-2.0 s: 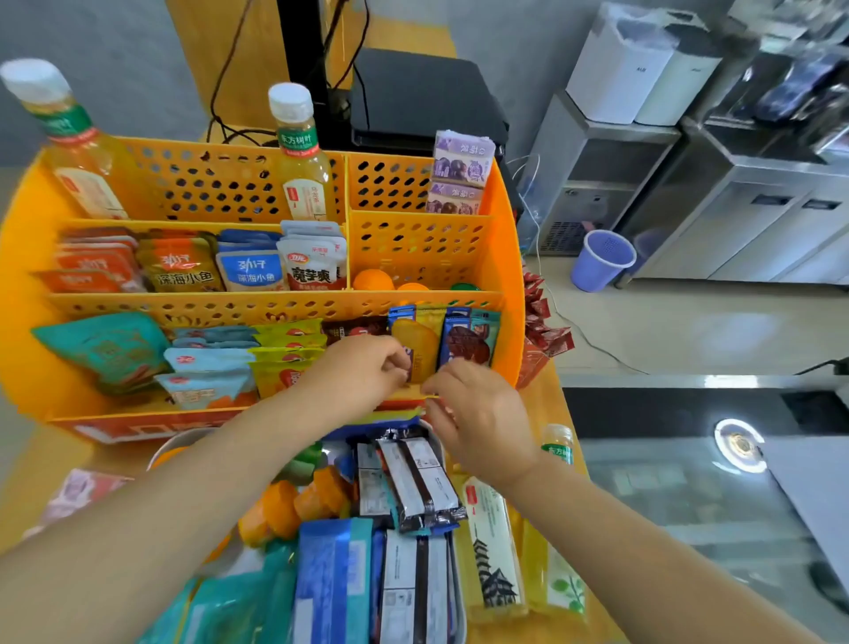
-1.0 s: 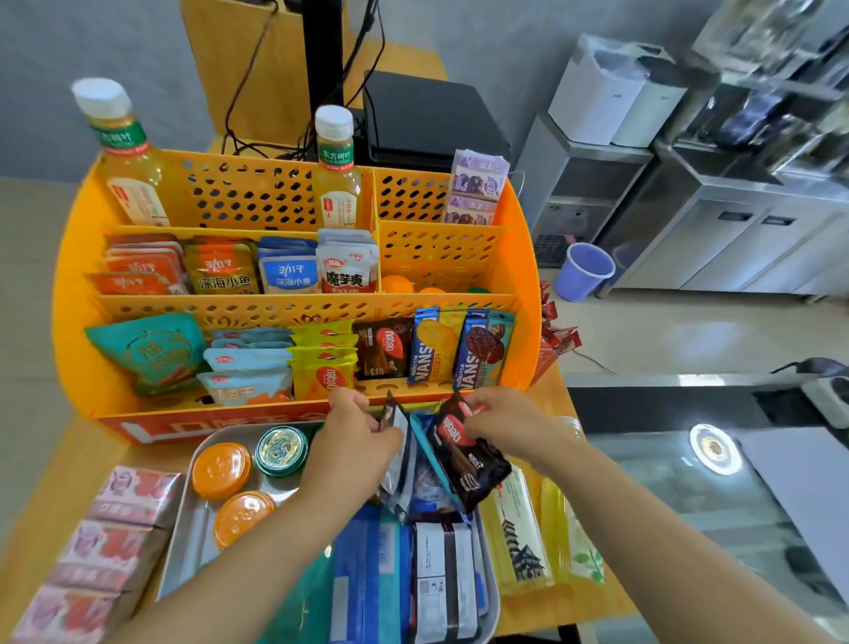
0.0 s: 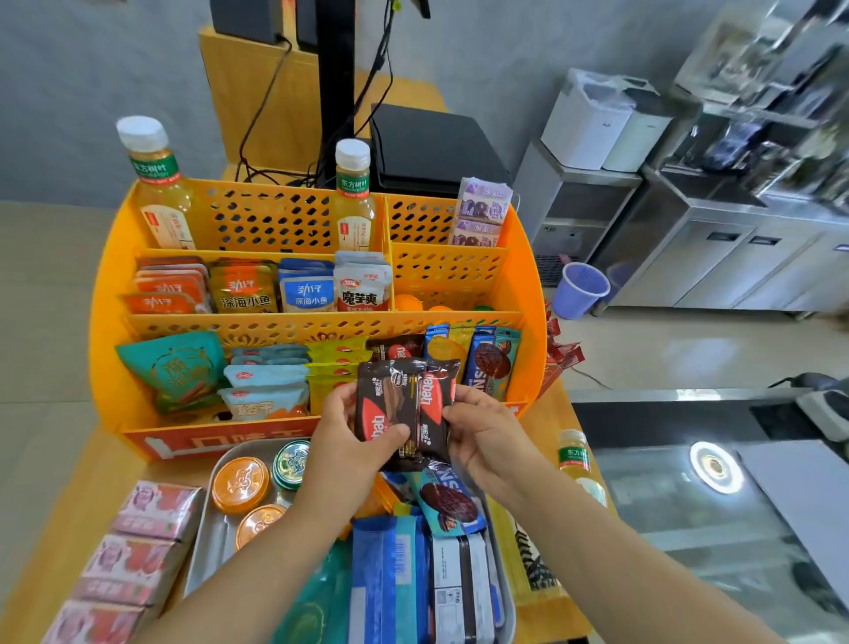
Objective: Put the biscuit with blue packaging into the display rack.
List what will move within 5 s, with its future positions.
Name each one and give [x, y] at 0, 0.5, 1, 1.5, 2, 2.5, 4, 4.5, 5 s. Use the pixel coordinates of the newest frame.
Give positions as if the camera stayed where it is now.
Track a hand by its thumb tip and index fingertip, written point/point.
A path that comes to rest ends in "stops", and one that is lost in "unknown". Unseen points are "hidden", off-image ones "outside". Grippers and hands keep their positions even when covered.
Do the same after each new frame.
dark brown wafer packet: [432, 409] [474, 353] [403, 399] [416, 373] [404, 381] stops
dark brown wafer packet: [386, 412] [382, 425] [382, 406] [411, 363] [403, 369] [405, 364] hidden hidden hidden
blue WANS biscuit packet: [447, 499] [447, 499] [447, 499] [447, 499] [447, 499] [447, 499] [503, 323] [507, 362] [494, 365]
left hand: [408, 421]/[364, 379] [368, 404]/[366, 372] [367, 339]/[382, 358] [401, 381]/[400, 349] [380, 391]/[377, 355] [378, 395]/[377, 353] [451, 332]/[448, 324] [468, 385]/[474, 374] [487, 388]/[468, 403]
right hand: [440, 416]/[428, 398] [483, 351]/[482, 346] [409, 392]/[410, 376] [416, 381]/[418, 374] [418, 383]/[426, 394] [442, 400]/[451, 410] [520, 336]/[539, 321] [513, 352]/[512, 354] [505, 353]/[500, 335]

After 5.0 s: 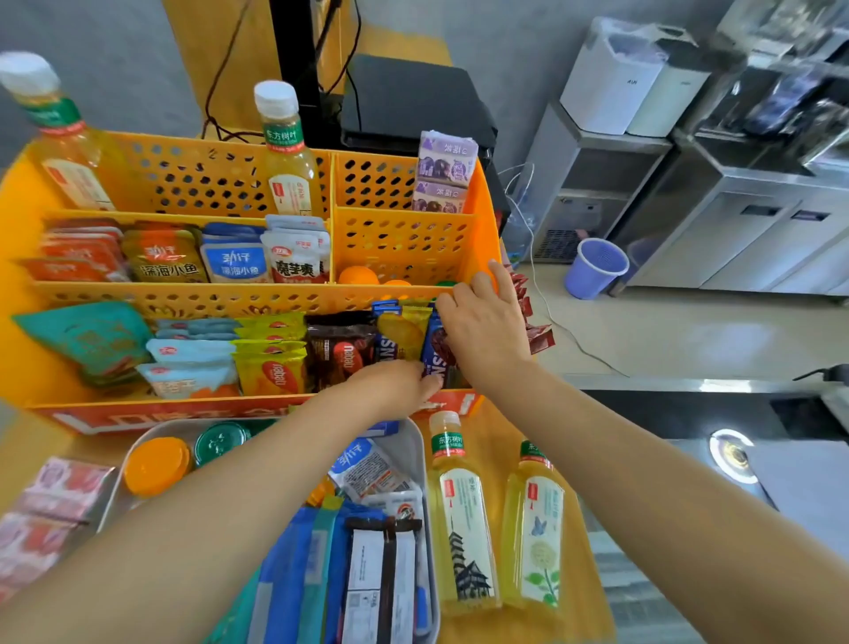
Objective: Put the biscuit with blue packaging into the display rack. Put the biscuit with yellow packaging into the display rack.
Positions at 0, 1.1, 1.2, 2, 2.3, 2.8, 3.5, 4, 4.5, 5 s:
blue WANS biscuit packet: [439, 348] [381, 376] stops
blue WANS biscuit packet: [297, 574] [297, 574] [297, 574] [267, 515] [264, 457] [244, 418] [171, 411] [145, 427] [189, 409] [194, 396]
yellow WANS biscuit packet: [382, 428] [382, 428] [361, 417] [379, 404] [340, 411] [334, 404] [268, 407] [233, 387] [273, 406] [272, 396]
bunch of yellow WANS biscuit packets: hidden hidden hidden [267, 631] [267, 631] [267, 631] [289, 610] [261, 431] [209, 422] [226, 401]
left hand: [438, 373]/[420, 387] [271, 413]/[288, 407] [281, 437]/[287, 432] [237, 496]/[232, 482] [230, 438]/[216, 427] [223, 398]/[265, 393] [205, 429]/[208, 413] [178, 414]/[175, 403] [244, 429]/[236, 400] [255, 405]/[247, 377]
right hand: [459, 334]/[453, 314] [358, 433]/[354, 411] [361, 440]/[358, 420] [352, 440]/[357, 445] [296, 462]/[305, 460] [279, 459]/[299, 437] [324, 558]/[335, 494] [335, 410]/[331, 388] [302, 434]/[281, 440] [295, 412]/[318, 387]

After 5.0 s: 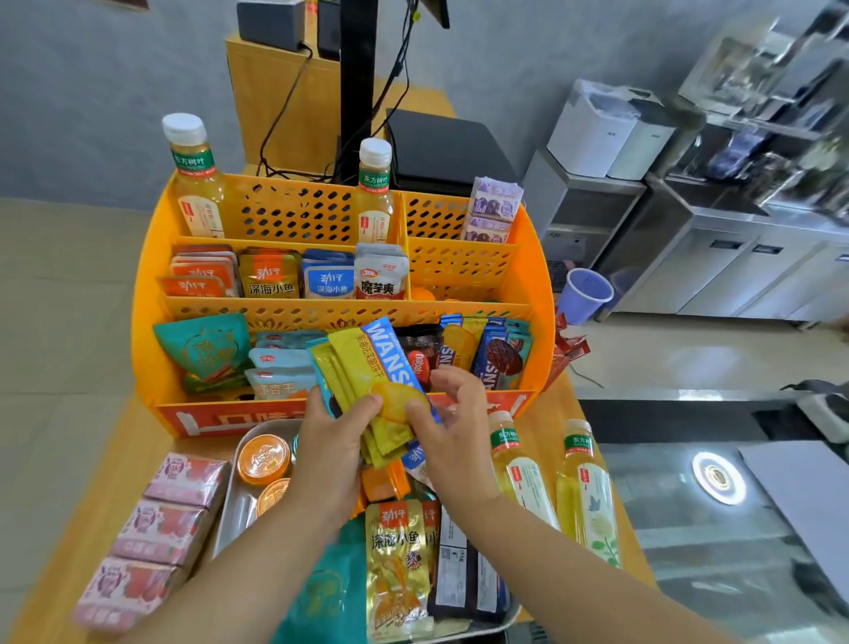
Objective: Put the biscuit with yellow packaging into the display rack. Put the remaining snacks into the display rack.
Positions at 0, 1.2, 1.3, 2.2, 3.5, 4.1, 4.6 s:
blue WANS biscuit packet: [326, 389] [348, 374] [346, 375] [446, 326] [503, 359] stops
yellow WANS biscuit packet: [356, 398] [455, 361] [453, 359] hidden [464, 341] [464, 341] hidden
bunch of yellow WANS biscuit packets: [381, 385] [462, 368] [457, 369] hidden [457, 360] stops
blue and white snack pouch: [437, 462] [437, 462] [437, 462] [437, 462] [437, 462] [430, 427] [384, 400]
left hand: [381, 395]/[363, 374] [357, 375]/[347, 359] [354, 377]/[344, 361] [457, 336]/[448, 318] [415, 401]/[422, 389] [379, 434]/[389, 430] [368, 370]/[360, 359]
right hand: [410, 401]/[425, 381] [476, 343]/[452, 335] [467, 350]/[443, 332] [463, 353]/[471, 345] [473, 374]/[473, 376] [452, 428]/[455, 443] [388, 387]/[384, 388]

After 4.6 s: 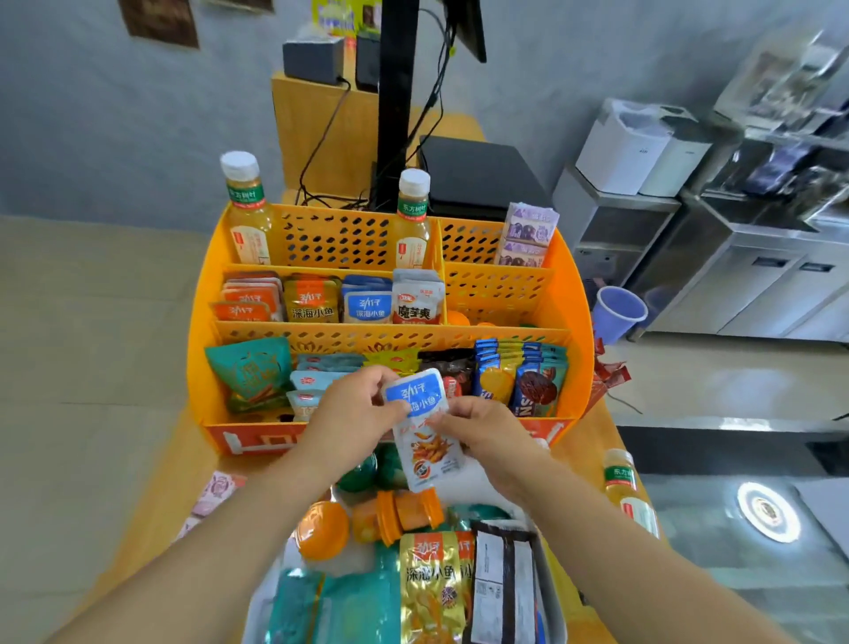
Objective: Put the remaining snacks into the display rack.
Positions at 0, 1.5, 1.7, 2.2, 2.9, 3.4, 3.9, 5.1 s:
blue and white snack pouch: [423, 428] [374, 310] stops
pair of gold fish snack pouches: [435, 587] [434, 604] [434, 597] [427, 476] [338, 432] [300, 416] [270, 376] [339, 403]
blue and white snack pouch: hidden hidden hidden [452, 538] [386, 470] [358, 449] [331, 408] [393, 379]
blue and white snack pouch: hidden hidden hidden hidden [509, 609] [509, 609] [503, 549] [410, 391]
left hand: [408, 398]/[401, 387] [394, 361]/[387, 342] [397, 422]/[400, 409] [418, 480]/[427, 479] [344, 439]/[346, 429] [307, 420]/[309, 404] [277, 380]/[274, 376] [352, 407]/[346, 388]
right hand: [427, 415]/[423, 416] [445, 589]/[463, 527] [437, 578]/[454, 532] [444, 449]/[445, 438] [479, 491]/[486, 467] [474, 496]/[490, 481] [492, 513]/[500, 507] [385, 402]/[380, 385]

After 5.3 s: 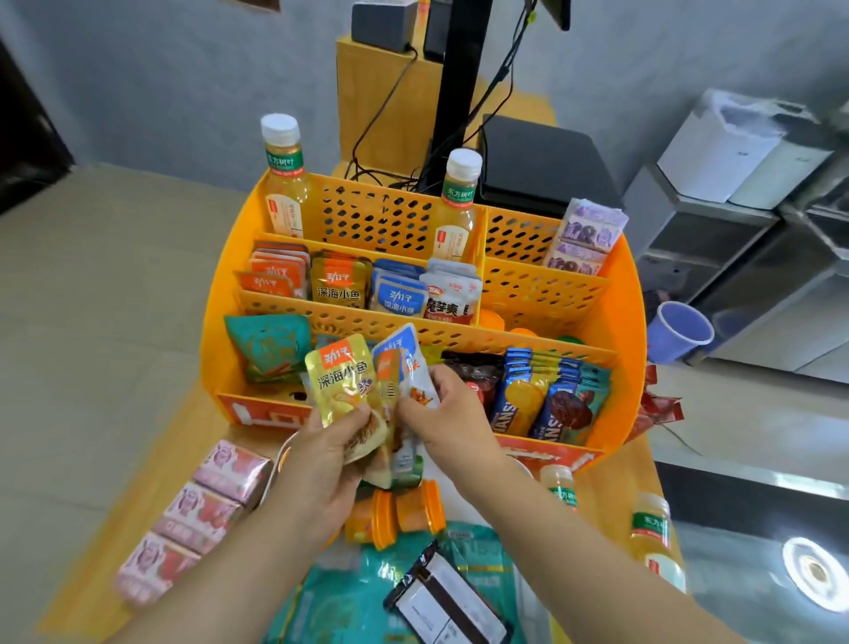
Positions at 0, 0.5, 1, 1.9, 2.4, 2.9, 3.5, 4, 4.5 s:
pair of gold fish snack pouches: [352, 398] [279, 352] [277, 386] [327, 245] [336, 281] [337, 286] [328, 278] stops
blue and white snack pouch: [405, 372] [423, 371] [345, 490] [309, 537] [309, 537] [309, 537] [309, 537] [311, 541] [322, 444]
blue and white snack pouch: [417, 393] [383, 417] [364, 457] [361, 458] [361, 458] [361, 458] [364, 469] [369, 466] [359, 439]
left hand: [370, 407]/[365, 385] [282, 363]/[275, 339] [299, 411]/[288, 369] [315, 245]/[310, 228] [317, 281]/[318, 265] [325, 278]/[321, 262] [325, 276]/[326, 260] [290, 511]/[288, 473] [333, 381]/[334, 391]
right hand: [394, 394]/[401, 380] [413, 396]/[417, 389] [363, 450]/[399, 468] [339, 236]/[337, 227] [364, 281]/[359, 270] [382, 355]/[376, 361] [362, 431]/[390, 406] [374, 420]/[380, 415] [360, 380]/[376, 383]

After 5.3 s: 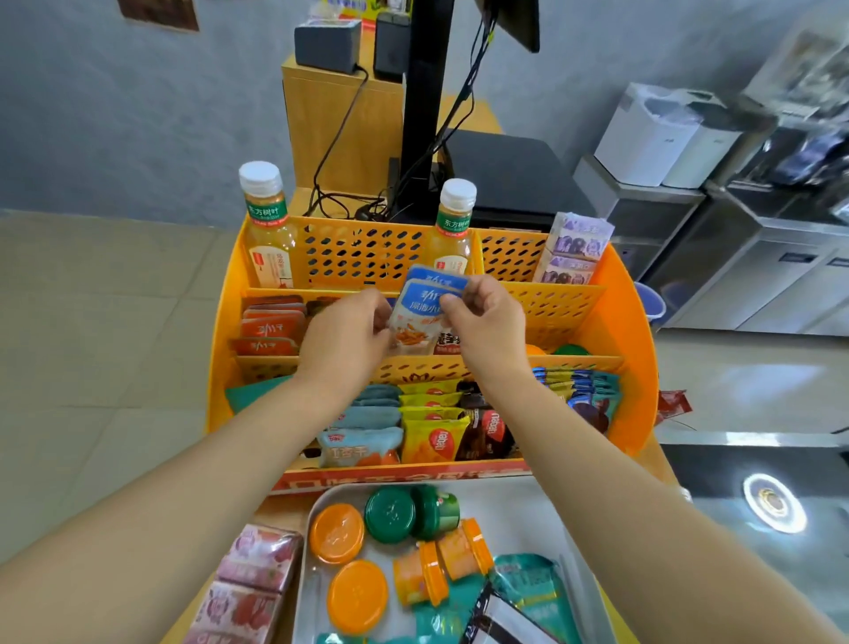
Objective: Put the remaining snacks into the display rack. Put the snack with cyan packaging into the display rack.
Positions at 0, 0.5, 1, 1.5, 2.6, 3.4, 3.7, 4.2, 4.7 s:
blue and white snack pouch: [435, 295] [405, 336] stops
blue and white snack pouch: [419, 319] [404, 348] stops
dark brown wafer packet: [507, 621] [507, 621] [507, 621] [507, 621] [508, 452] [485, 431] [484, 432] [493, 433] [493, 433]
cyan snack pouch: [533, 591] [533, 591] [533, 591] [533, 591] [533, 591] [533, 591] [533, 591] [533, 636] [529, 594]
left hand: [395, 328]/[389, 316] [388, 335]/[365, 364] [386, 338]/[361, 372] [378, 564]/[379, 533] [497, 491]/[491, 498] [403, 480]/[422, 482] [405, 496]/[427, 502] outside/[402, 631] outside
right hand: [446, 294]/[451, 292] [427, 335]/[440, 331] [439, 343]/[435, 341] [461, 556]/[482, 543] [512, 491]/[508, 461] [512, 435]/[498, 425] [511, 429]/[502, 411] [509, 623]/[544, 575] [533, 636]/[545, 567]

